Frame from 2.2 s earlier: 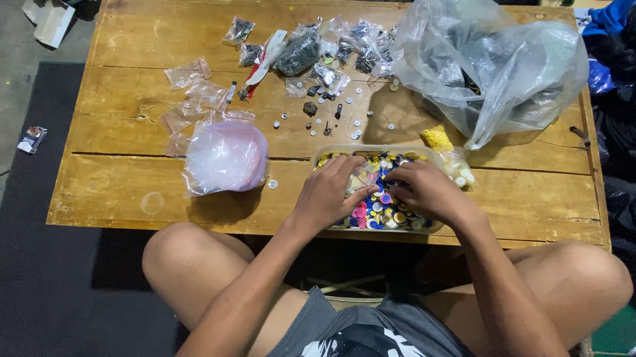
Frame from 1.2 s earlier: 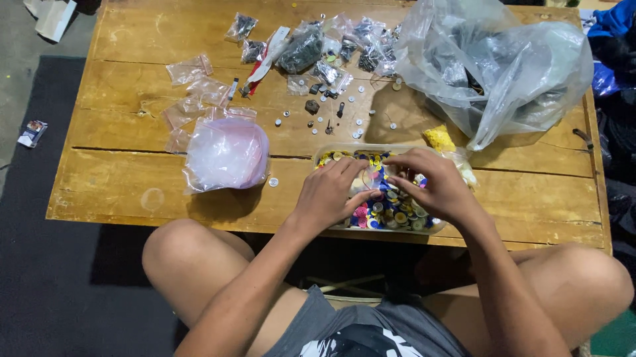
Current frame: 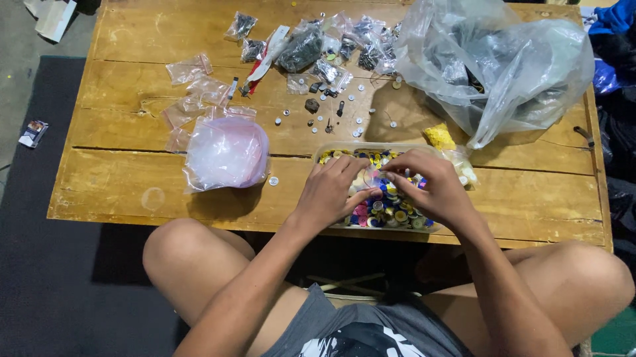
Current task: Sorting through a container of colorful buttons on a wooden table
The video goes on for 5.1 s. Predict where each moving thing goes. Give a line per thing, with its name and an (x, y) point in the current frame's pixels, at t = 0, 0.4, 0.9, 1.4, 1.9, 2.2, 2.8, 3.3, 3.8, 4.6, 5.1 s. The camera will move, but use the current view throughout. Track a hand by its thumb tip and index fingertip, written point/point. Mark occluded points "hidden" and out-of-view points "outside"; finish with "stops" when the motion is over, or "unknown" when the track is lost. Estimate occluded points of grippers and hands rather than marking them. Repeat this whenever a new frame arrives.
small clear zip bag of cream buttons: (364, 180) (365, 179) (361, 175) (365, 178) (364, 180) (367, 185) (366, 186) (369, 180) (346, 169) (362, 176) (366, 181)
left hand: (376, 192)/(369, 164) (377, 192)/(368, 163) (376, 189)/(358, 163) (370, 194)/(362, 170) (373, 199)/(372, 163) (371, 198)/(378, 178) (375, 203)/(377, 181) (374, 199)/(377, 162) (373, 173)/(356, 146) (374, 186)/(366, 166) (382, 192)/(370, 165)
right hand: (389, 177)/(380, 168) (397, 163)/(391, 155) (389, 175)/(383, 169) (381, 178)/(379, 169) (381, 177)/(373, 173) (385, 180)/(378, 172) (384, 177)/(378, 173) (376, 184)/(377, 181) (362, 187)/(364, 182) (387, 176)/(381, 167) (393, 171)/(384, 165)

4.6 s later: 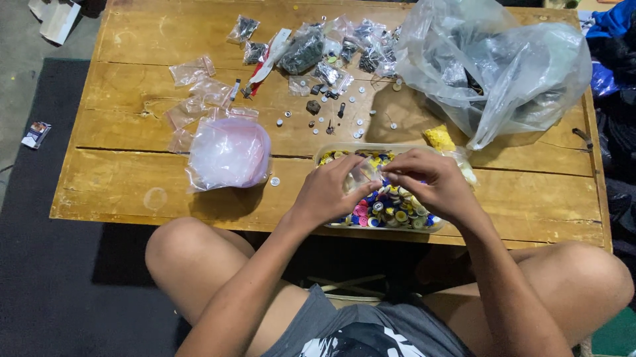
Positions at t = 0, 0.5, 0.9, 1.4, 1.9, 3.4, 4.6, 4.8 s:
left hand: (375, 185)/(367, 165) (383, 191)/(371, 165) (379, 188)/(368, 159) (378, 191)/(373, 167) (373, 190)/(367, 177) (377, 194)/(366, 170) stops
right hand: (388, 176)/(381, 166) (394, 170)/(385, 165) (400, 193)/(394, 185) (396, 180)/(390, 169) (407, 169)/(399, 161) (408, 176)/(400, 169) (390, 183)/(379, 170) (392, 176)/(383, 165)

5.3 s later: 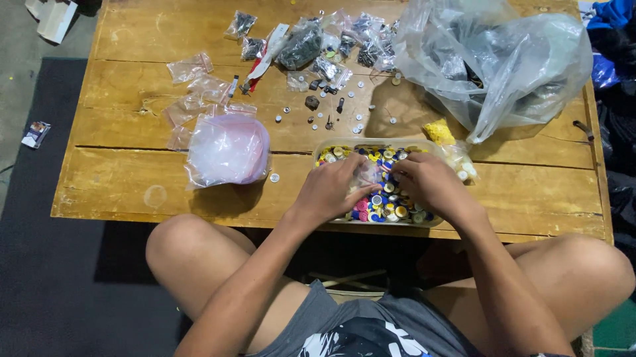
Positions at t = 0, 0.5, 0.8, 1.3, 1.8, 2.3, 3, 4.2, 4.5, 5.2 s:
small clear zip bag of cream buttons: (365, 175) (369, 177) (365, 174) (363, 176) (367, 181) (369, 183) (371, 181) (352, 166) (354, 167) (359, 182)
left hand: (375, 188)/(365, 167) (373, 194)/(369, 167) (368, 194)/(372, 161) (370, 190)/(375, 160) (367, 192)/(379, 166) (364, 196)/(383, 165) (364, 191)/(393, 158) (371, 180)/(361, 149) (373, 179)/(365, 159) (373, 187)/(364, 177)
right hand: (399, 180)/(393, 172) (385, 175)/(380, 170) (379, 186)/(369, 173) (382, 179)/(377, 172) (382, 183)/(375, 179) (387, 189)/(379, 186) (377, 187)/(377, 181) (382, 173)/(380, 167) (391, 160)/(388, 150) (419, 205)/(412, 202)

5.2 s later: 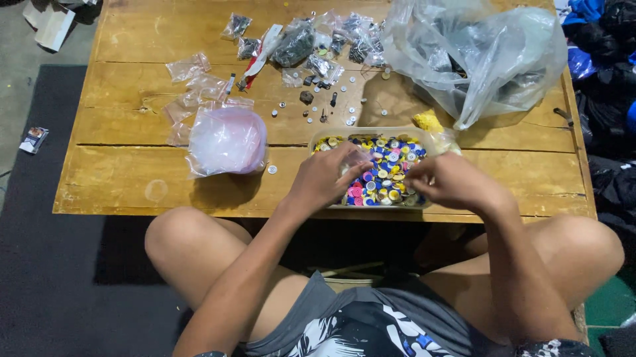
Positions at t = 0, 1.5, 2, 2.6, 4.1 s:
small clear zip bag of cream buttons: (355, 161) (366, 183) (361, 170) (364, 171) (377, 178)
left hand: (368, 164)/(360, 157) (374, 195)/(374, 167) (373, 172)/(373, 157) (376, 184)/(373, 161) (380, 198)/(381, 180)
right hand: (412, 183)/(405, 182) (391, 178)/(388, 168) (388, 175)/(381, 168) (401, 162)/(392, 155) (394, 175)/(391, 171)

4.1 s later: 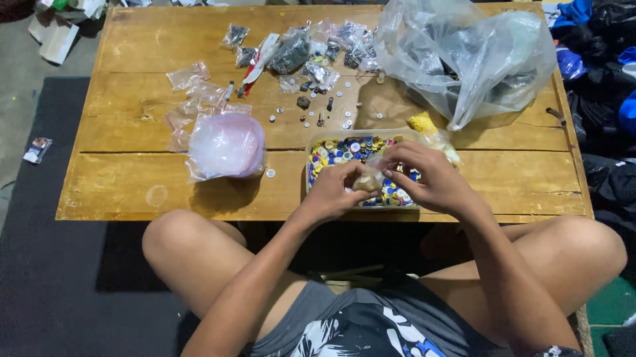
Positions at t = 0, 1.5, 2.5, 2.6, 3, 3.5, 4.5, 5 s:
small clear zip bag of cream buttons: (370, 176) (370, 175) (358, 162) (358, 164) (368, 177) (358, 169) stops
left hand: (374, 195)/(374, 177) (370, 200)/(375, 170) (369, 171)/(364, 159) (370, 173)/(364, 157) (375, 190)/(371, 166) (375, 178)/(367, 169) (375, 184)/(368, 164) (376, 186)/(367, 163)
right hand: (386, 171)/(383, 168) (382, 178)/(383, 188) (377, 187)/(377, 177) (383, 177)/(376, 166) (382, 179)/(373, 158) (395, 164)/(383, 154) (387, 183)/(378, 180) (387, 178)/(380, 171)

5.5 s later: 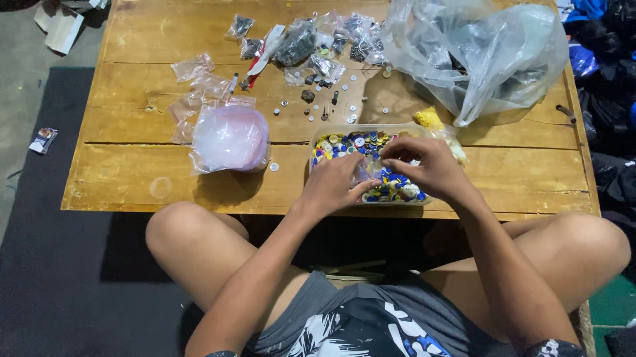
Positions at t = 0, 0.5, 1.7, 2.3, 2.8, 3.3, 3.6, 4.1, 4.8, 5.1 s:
small clear zip bag of cream buttons: (365, 172) (356, 162) (353, 156) (352, 157) (360, 163) (356, 159) (358, 160) (361, 163) (352, 156) (350, 160)
left hand: (375, 185)/(364, 163) (373, 169)/(365, 163) (369, 152)/(362, 151) (370, 154)/(364, 153) (374, 171)/(365, 153) (371, 168)/(362, 151) (368, 169)/(362, 151) (362, 177)/(361, 154) (362, 163)/(353, 158) (361, 167)/(355, 156)
right hand: (386, 164)/(378, 154) (397, 152)/(387, 145) (385, 167)/(380, 161) (384, 171)/(376, 164) (392, 158)/(385, 149) (386, 184)/(384, 175) (378, 188)/(371, 175) (390, 156)/(386, 148) (357, 193)/(356, 186) (359, 188)/(365, 185)

